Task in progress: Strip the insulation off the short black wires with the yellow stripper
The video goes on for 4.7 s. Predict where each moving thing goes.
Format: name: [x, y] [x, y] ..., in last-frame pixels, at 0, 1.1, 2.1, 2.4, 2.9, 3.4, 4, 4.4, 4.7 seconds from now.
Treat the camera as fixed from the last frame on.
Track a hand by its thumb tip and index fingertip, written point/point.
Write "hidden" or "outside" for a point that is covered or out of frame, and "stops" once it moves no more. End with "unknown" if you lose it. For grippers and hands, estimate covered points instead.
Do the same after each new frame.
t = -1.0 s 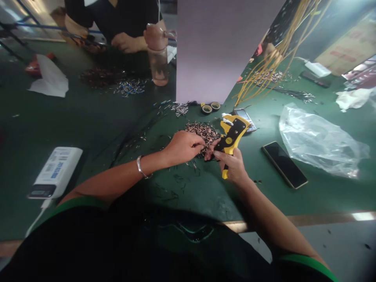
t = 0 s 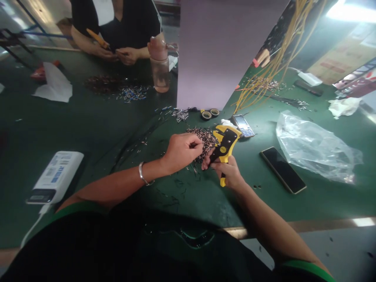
yellow wire stripper: [226, 145] [221, 148] [218, 150] [216, 149] [214, 145] [216, 147] [215, 149] stops
short black wire: [203, 143] hidden hidden hidden [207, 149] [195, 136] stops
left hand: [198, 144]/[199, 151] [204, 153]/[201, 162] [205, 155]/[202, 164] [204, 155]/[202, 163] [198, 151]/[206, 151] [192, 137]/[196, 138] stops
right hand: [211, 165]/[211, 157] [206, 168]/[207, 167] [204, 165]/[208, 165] [204, 163]/[208, 164] [202, 160]/[207, 158] [207, 166]/[207, 159] [208, 169]/[205, 162] [206, 169]/[205, 162] [204, 168]/[204, 163]

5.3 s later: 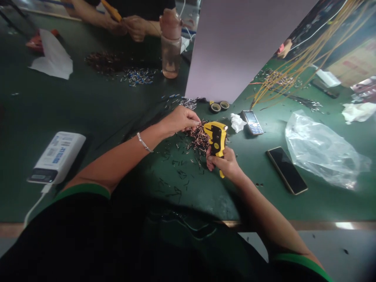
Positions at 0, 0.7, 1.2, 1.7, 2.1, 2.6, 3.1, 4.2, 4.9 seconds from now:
yellow wire stripper: [217, 141] [229, 138] [237, 138] [237, 137] [233, 139] [230, 140] [230, 140] [220, 140] [220, 141]
short black wire: hidden hidden hidden hidden [208, 129] [211, 136] hidden hidden [212, 143]
left hand: [200, 125]/[201, 126] [200, 129]/[202, 132] [206, 144]/[210, 148] [206, 145]/[209, 149] [202, 129]/[204, 133] [206, 136]/[206, 142] [209, 143]/[210, 150] [210, 144]/[218, 147] [207, 145]/[216, 147]
right hand: [207, 157]/[210, 153] [215, 155]/[216, 150] [220, 151]/[221, 146] [218, 155]/[221, 148] [216, 158]/[217, 149] [215, 159]/[215, 150] [214, 161]/[213, 155] [216, 158]/[218, 147] [214, 156]/[218, 153]

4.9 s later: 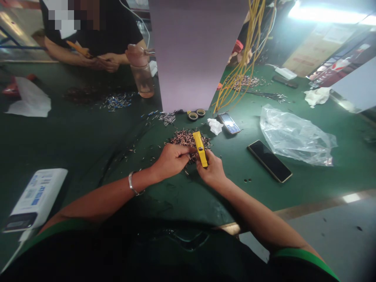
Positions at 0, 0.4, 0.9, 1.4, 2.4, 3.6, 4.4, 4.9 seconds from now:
yellow wire stripper: [200, 148] [200, 148] [199, 146] [201, 143] [205, 150] [199, 149] [197, 144] [210, 142]
short black wire: [192, 152] [192, 152] [190, 150] [185, 143] [185, 138] [182, 135] [174, 134] hidden
left hand: [187, 155]/[196, 155] [186, 154]/[195, 156] [187, 152]/[193, 152] [184, 144]/[186, 146] [180, 139]/[185, 140] [178, 137]/[182, 137] [175, 135]/[178, 135] [181, 140]/[187, 142]
right hand: [198, 163]/[200, 161] [197, 162]/[201, 161] [197, 159]/[200, 160] [196, 156]/[198, 155] [204, 169]/[198, 160] [197, 166]/[196, 161] [199, 162]/[199, 157] [202, 161]/[201, 153]

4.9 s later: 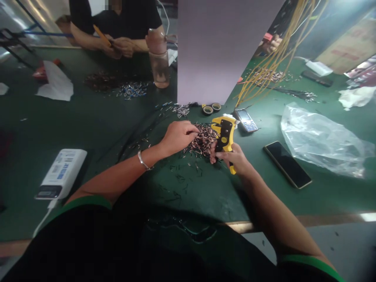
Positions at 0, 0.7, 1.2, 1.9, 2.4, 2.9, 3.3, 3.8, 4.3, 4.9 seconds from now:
yellow wire stripper: [225, 137] [232, 138] [228, 142] [213, 164] [212, 163] [205, 161] [199, 166] [202, 168] stops
short black wire: hidden hidden [199, 149] [180, 158] [193, 170] [195, 171] hidden hidden hidden hidden
left hand: [194, 132]/[200, 135] [203, 149]/[206, 153] [193, 149]/[197, 152] [173, 158]/[178, 160] [184, 167]/[188, 173] [190, 173]/[196, 176] [193, 175]/[197, 177] [193, 178]/[190, 189] [194, 181]/[192, 192] [195, 181]/[192, 193]
right hand: [215, 155]/[214, 147] [217, 155]/[219, 148] [216, 161]/[216, 152] [205, 188]/[201, 174] [202, 186]/[198, 171] [199, 180]/[199, 170] [202, 183]/[202, 167] [205, 184]/[204, 174] [205, 185]/[206, 183] [204, 184]/[207, 184]

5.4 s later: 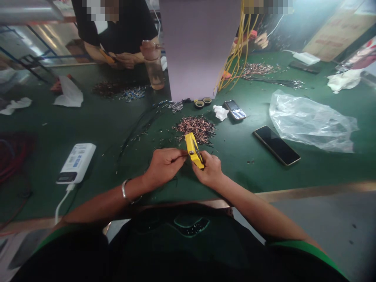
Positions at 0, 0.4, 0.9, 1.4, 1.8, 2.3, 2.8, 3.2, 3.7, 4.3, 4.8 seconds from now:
yellow wire stripper: [194, 150] [199, 144] [199, 146] [198, 152] [198, 152] [197, 152] [197, 151] [197, 149] [205, 142] [213, 136] [215, 137]
short black wire: [187, 157] [186, 149] [178, 140] [178, 140] [179, 141] [178, 141] [180, 140] [181, 138] hidden hidden hidden
left hand: [184, 156]/[185, 165] [181, 150]/[184, 151] [173, 142]/[177, 142] [173, 141]/[177, 142] [174, 142]/[178, 143] [175, 142]/[178, 143] [175, 140]/[179, 140] [176, 139]/[179, 139] [174, 138]/[176, 141] [183, 149]/[186, 154] [186, 154]/[189, 159]
right hand: [194, 162]/[199, 165] [191, 159]/[195, 157] [193, 166]/[191, 157] [197, 174]/[189, 165] [195, 174]/[189, 167] [192, 172]/[192, 168] [190, 168]/[192, 164] [190, 167]/[193, 162] [195, 161]/[195, 154] [199, 153]/[201, 147] [201, 155]/[203, 149]

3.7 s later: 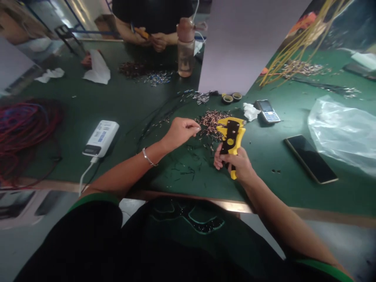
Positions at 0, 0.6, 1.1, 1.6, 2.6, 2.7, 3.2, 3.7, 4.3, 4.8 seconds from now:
yellow wire stripper: [231, 139] [244, 134] [244, 135] [244, 132] [226, 138] [224, 139] [217, 144] [220, 144] [219, 144] [219, 140]
short black wire: hidden [211, 147] [213, 150] [207, 140] [212, 145] [215, 144] [214, 145] [213, 147] [212, 146] [210, 139]
left hand: [196, 129]/[198, 132] [206, 143]/[208, 148] [208, 148]/[210, 154] [202, 140]/[204, 147] [207, 144]/[210, 150] [210, 144]/[213, 148] [212, 148]/[216, 151] [210, 148]/[216, 153] [209, 147]/[213, 151] [204, 141]/[206, 142]
right hand: [217, 157]/[217, 150] [224, 149]/[226, 143] [224, 152]/[227, 146] [226, 149]/[229, 143] [214, 157]/[213, 147] [215, 157]/[214, 149] [216, 159]/[216, 148] [213, 156]/[217, 159] [210, 157]/[214, 158] [209, 154]/[212, 152]

